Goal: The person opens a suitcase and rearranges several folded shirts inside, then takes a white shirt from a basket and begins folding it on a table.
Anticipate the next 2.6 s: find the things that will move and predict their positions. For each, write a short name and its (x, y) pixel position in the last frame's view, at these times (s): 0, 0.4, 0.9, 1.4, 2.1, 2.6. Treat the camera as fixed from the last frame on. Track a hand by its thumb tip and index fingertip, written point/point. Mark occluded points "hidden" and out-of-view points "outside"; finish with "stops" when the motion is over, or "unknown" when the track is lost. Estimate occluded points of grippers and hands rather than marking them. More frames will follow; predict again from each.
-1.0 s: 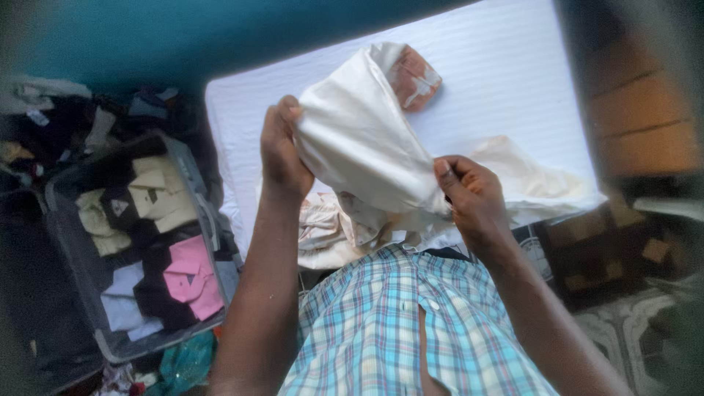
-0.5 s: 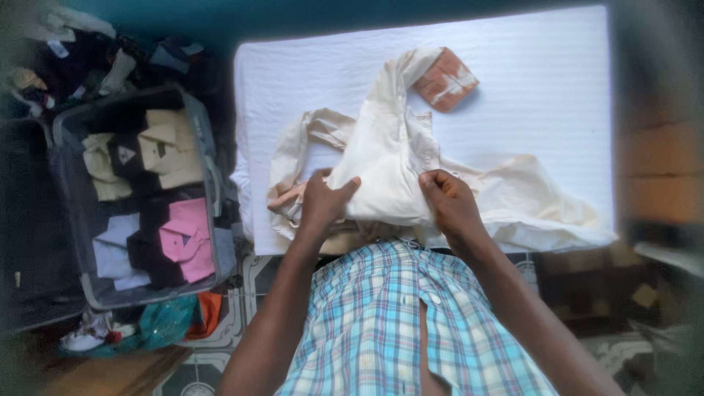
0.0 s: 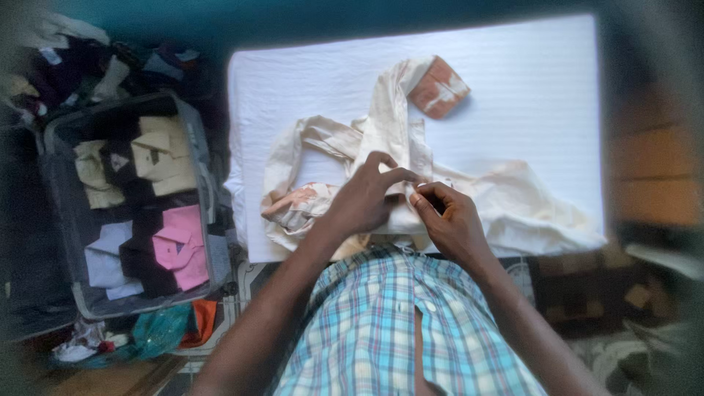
white shirt with rust-brown print: (394, 192) (409, 199) (408, 203) (408, 201) (404, 199) (400, 201)
left hand: (402, 198)/(416, 174) (367, 149)/(362, 128) (345, 154)/(336, 127) (444, 199)/(439, 186) (439, 176)/(423, 190) (419, 202)/(413, 214)
right hand: (415, 197)/(413, 197) (493, 212)/(490, 206) (477, 175)/(468, 180) (467, 199)/(466, 177) (456, 188)/(452, 195) (441, 199)/(428, 203)

